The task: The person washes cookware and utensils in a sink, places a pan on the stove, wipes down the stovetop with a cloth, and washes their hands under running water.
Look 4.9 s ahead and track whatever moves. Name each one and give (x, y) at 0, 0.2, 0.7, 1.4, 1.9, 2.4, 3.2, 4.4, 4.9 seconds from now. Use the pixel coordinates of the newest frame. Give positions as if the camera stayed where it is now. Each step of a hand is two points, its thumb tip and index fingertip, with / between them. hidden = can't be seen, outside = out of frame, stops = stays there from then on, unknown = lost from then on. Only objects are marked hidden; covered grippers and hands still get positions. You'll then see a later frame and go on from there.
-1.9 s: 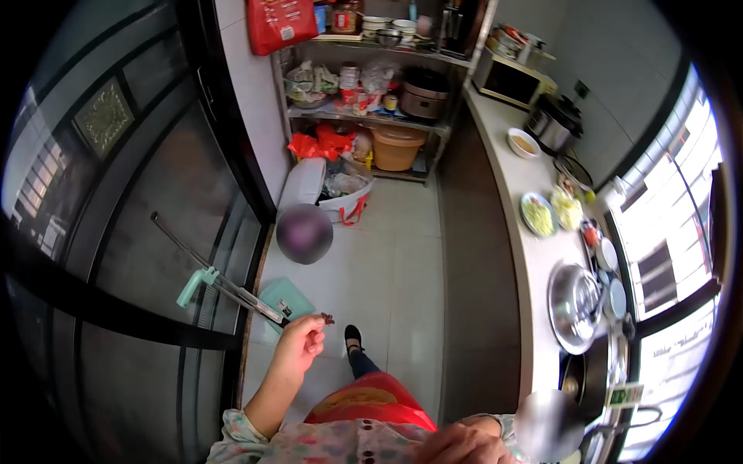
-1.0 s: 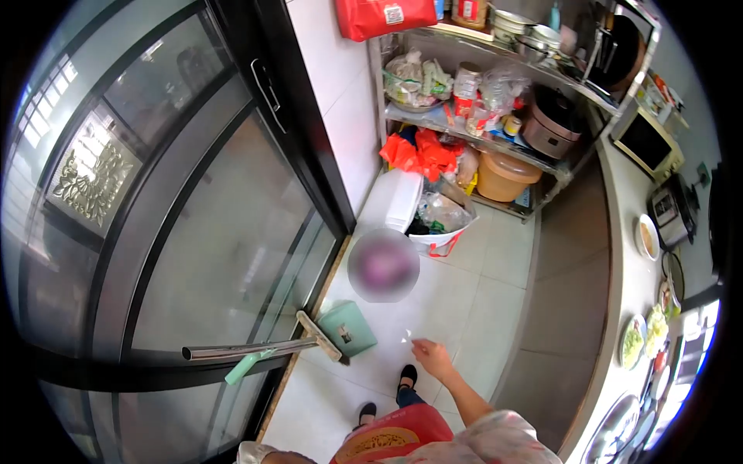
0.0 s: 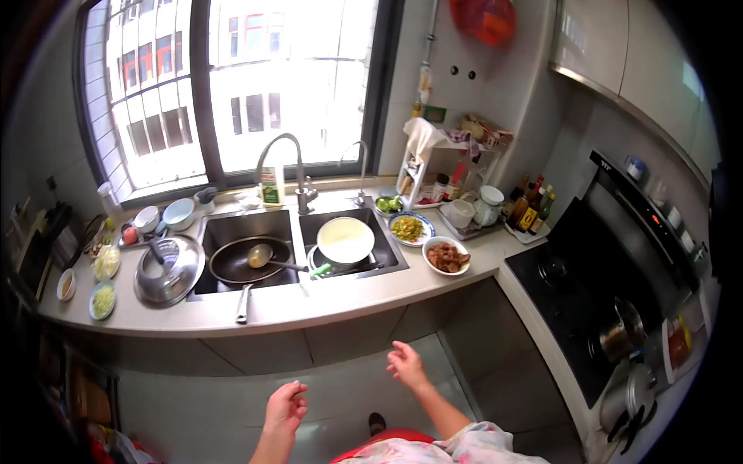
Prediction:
white bowl of braised meat: (446, 256) (446, 256) (446, 256) (433, 253) (273, 277) (136, 319) (73, 305) (76, 295) (76, 295)
left hand: (296, 384)/(296, 386) (360, 342)/(363, 341) (419, 269)/(411, 269) (409, 253)/(412, 259) (238, 286)/(243, 284) (114, 335)/(123, 332) (66, 323)/(69, 325) unknown
right hand: (390, 355)/(394, 342) (435, 316)/(438, 309) (476, 275)/(478, 275) (465, 238)/(455, 242) (312, 239)/(303, 242) (157, 263)/(162, 265) (108, 287)/(111, 290) (102, 328)/(105, 330) (73, 403)/(77, 405)

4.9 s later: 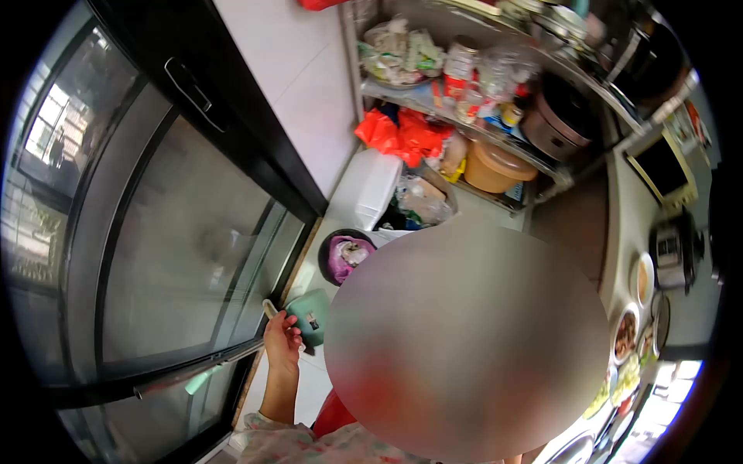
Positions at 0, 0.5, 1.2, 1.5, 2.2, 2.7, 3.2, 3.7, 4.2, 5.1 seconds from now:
steel and glass wok lid: (577, 450) (577, 450) (577, 450) (577, 450) (577, 450) (577, 450) outside (562, 463) (571, 440) (571, 451)
left hand: (280, 314)/(283, 313) (258, 288)/(261, 290) (311, 293)/(314, 292) (426, 382)/(426, 378) outside outside outside outside (586, 451)/(594, 442) outside
right hand: (512, 377)/(508, 372) (452, 315)/(452, 310) (479, 401)/(480, 403) outside unknown

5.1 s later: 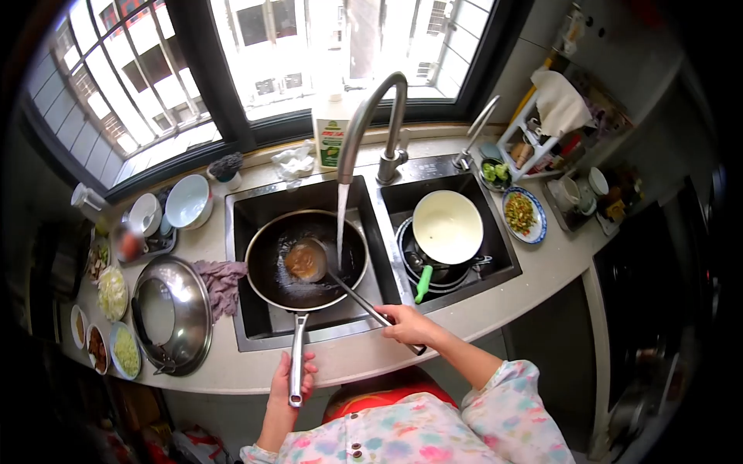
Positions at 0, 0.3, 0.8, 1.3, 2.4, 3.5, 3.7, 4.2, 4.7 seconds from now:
dark wok with steel handle: (306, 261) (308, 257) (313, 244) (316, 261) (301, 261) stops
long steel ladle: (308, 260) (336, 263) (316, 264) (332, 245) (303, 239) stops
white enamel bowl with flower print: (447, 227) (447, 227) (447, 227) (447, 227) (443, 226) (335, 281) (330, 292) (444, 247) (466, 251)
pink dish brush: hidden hidden hidden hidden hidden (467, 197) (468, 202) (502, 189) (484, 206)
left hand: (281, 353)/(309, 355) (300, 339)/(311, 338) (318, 335)/(318, 326) (296, 354)/(305, 347) (425, 244)/(416, 238) (334, 315)/(341, 312) (356, 315)/(373, 305) (435, 268)/(425, 260) (454, 270)/(447, 265)
right hand: (384, 332)/(376, 307) (449, 323)/(427, 302) (414, 332)/(402, 310) (402, 315)/(397, 297) (473, 249)/(471, 250) (485, 245)/(484, 233) (486, 253)/(484, 243) (513, 251)/(512, 236) (502, 263)/(504, 248)

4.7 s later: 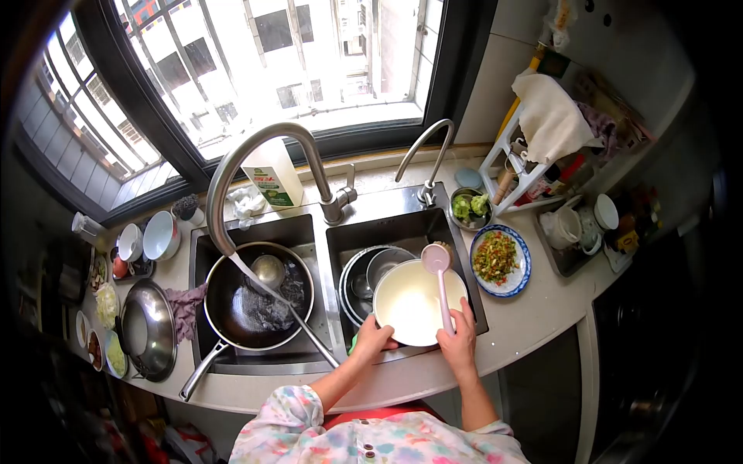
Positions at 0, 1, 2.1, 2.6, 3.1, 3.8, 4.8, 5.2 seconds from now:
long steel ladle: (267, 271) (267, 271) (267, 271) (267, 271) (272, 267) (254, 279) (223, 253) (221, 256)
white enamel bowl with flower print: (419, 303) (413, 305) (391, 289) stops
steel scoop with green handle: (391, 268) (265, 307) (381, 281) (392, 283) stops
pink dish brush: (435, 258) (426, 239) (438, 243) (304, 282) (262, 282) (234, 284) (226, 308) (273, 291)
left hand: (391, 328)/(389, 319) (271, 372)/(272, 365) (367, 343)/(368, 332) (270, 275)/(274, 277) (319, 324)/(323, 325) (213, 351)/(214, 348) (185, 370)/(176, 348) (188, 369)/(180, 348)
right hand: (449, 327)/(453, 310) (445, 322)/(445, 302) (439, 314)/(444, 299) (349, 336)/(348, 318) (289, 321)/(294, 304) (255, 308)/(257, 296) (232, 317)/(234, 308) (281, 300)/(283, 290)

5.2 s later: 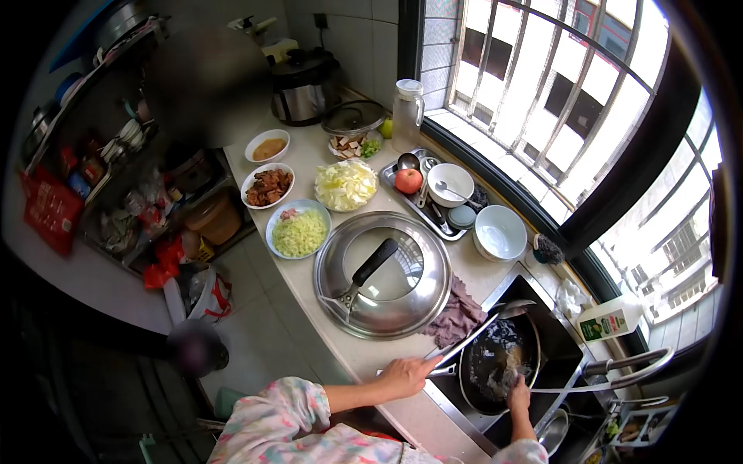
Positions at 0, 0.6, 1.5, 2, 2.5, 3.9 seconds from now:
dark wok with steel handle: (500, 360) (500, 363) (503, 359) (504, 361) (505, 359) (517, 365)
pink dish brush: (512, 369) (509, 351) (503, 323) (535, 373) (538, 345) (547, 345)
right hand: (513, 383)/(518, 377) (507, 395)/(510, 390) (496, 350)/(500, 344) (540, 404)/(543, 392) (544, 379)/(548, 361) (524, 357)/(530, 358)

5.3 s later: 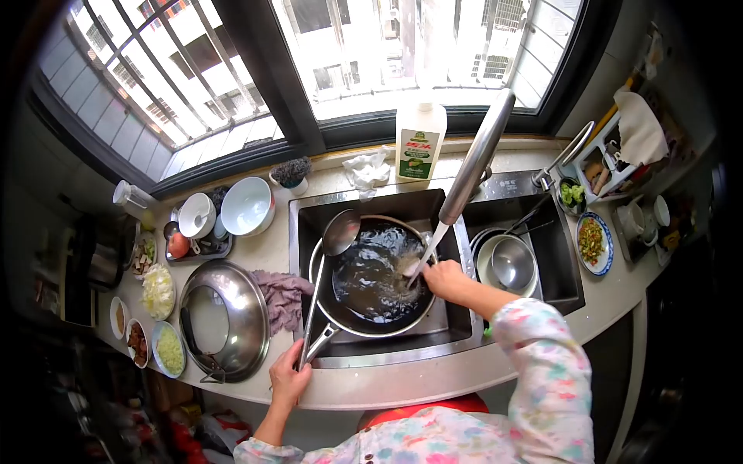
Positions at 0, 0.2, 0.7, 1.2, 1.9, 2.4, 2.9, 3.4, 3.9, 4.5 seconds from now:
long steel ladle: (340, 232) (340, 232) (346, 236) (355, 239) (394, 272) (420, 260) stops
pink dish brush: (409, 266) (365, 244) (395, 272) (383, 317) (433, 254) (433, 278) (420, 297) (433, 287) (432, 270) (428, 265)
left hand: (305, 365)/(298, 341) (306, 362)/(299, 339) (308, 362)/(302, 339) (312, 360)/(307, 337) (362, 360)/(360, 345) (411, 255)/(413, 252) (395, 240)/(389, 244) (416, 293)/(405, 280) (412, 260)/(414, 264) (416, 263)/(419, 285)
right hand: (431, 277)/(429, 273) (377, 272)/(378, 263) (417, 285)/(414, 278) (418, 326)/(402, 320) (470, 292)/(460, 272) (476, 317)/(466, 299) (467, 325)/(458, 309) (472, 332)/(469, 312) (461, 323)/(463, 302) (453, 318)/(455, 297)

